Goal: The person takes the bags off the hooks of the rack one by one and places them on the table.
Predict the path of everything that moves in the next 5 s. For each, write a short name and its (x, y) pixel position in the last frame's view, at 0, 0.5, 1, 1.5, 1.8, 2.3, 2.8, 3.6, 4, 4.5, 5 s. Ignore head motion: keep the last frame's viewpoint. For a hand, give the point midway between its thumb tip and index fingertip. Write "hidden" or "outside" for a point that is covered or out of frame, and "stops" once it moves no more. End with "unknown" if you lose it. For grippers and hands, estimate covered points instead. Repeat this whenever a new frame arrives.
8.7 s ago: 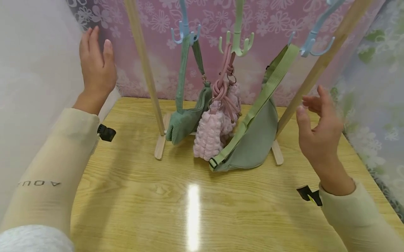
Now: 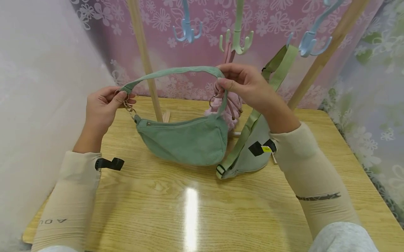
green corduroy shoulder bag: (185, 141) (171, 141) (162, 142) (152, 148) (148, 155) (142, 163) (150, 158) (147, 162) stops
left hand: (134, 93) (115, 88) (102, 89) (92, 94) (87, 105) (91, 112) (106, 106) (122, 115) (130, 120) (134, 127) (135, 127)
right hand: (221, 79) (209, 85) (202, 93) (194, 103) (190, 110) (180, 115) (178, 110) (182, 123) (186, 127) (190, 132) (190, 138)

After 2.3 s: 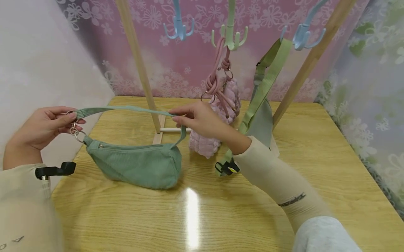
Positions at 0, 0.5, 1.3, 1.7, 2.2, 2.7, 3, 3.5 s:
green corduroy shoulder bag: (137, 165) (146, 160) (143, 164) stops
left hand: (83, 115) (99, 108) (116, 116) (124, 122) (129, 128) (130, 129) (129, 126) (120, 109)
right hand: (175, 115) (173, 109) (178, 122) (182, 127) (186, 131) (187, 137) (180, 135) (161, 119)

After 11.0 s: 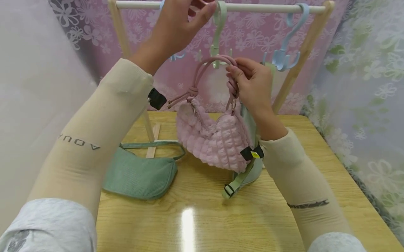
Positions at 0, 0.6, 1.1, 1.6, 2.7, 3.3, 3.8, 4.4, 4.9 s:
pink puffy handbag: (213, 143) (210, 149) (210, 157) (208, 161) (201, 175) (196, 180) (195, 181) (195, 178) (194, 177)
left hand: (219, 3) (199, 79) (194, 107) (190, 113) (169, 121) (175, 125) (180, 132) (177, 136) (177, 139)
right hand: (232, 65) (234, 72) (236, 80) (238, 88) (233, 112) (218, 121) (218, 124) (215, 131) (214, 134)

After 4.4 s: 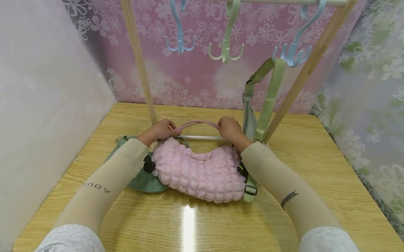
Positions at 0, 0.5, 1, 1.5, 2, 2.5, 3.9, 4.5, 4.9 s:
sage green waist bag: (251, 133) (251, 133) (251, 133) (251, 133) (251, 133) (251, 133) (258, 152) stops
left hand: (182, 132) (182, 134) (182, 135) (186, 130) (193, 123) (200, 102) outside (328, 6) (322, 5)
right hand: (221, 128) (220, 131) (221, 130) (214, 124) (213, 115) (228, 97) (277, 75) stops

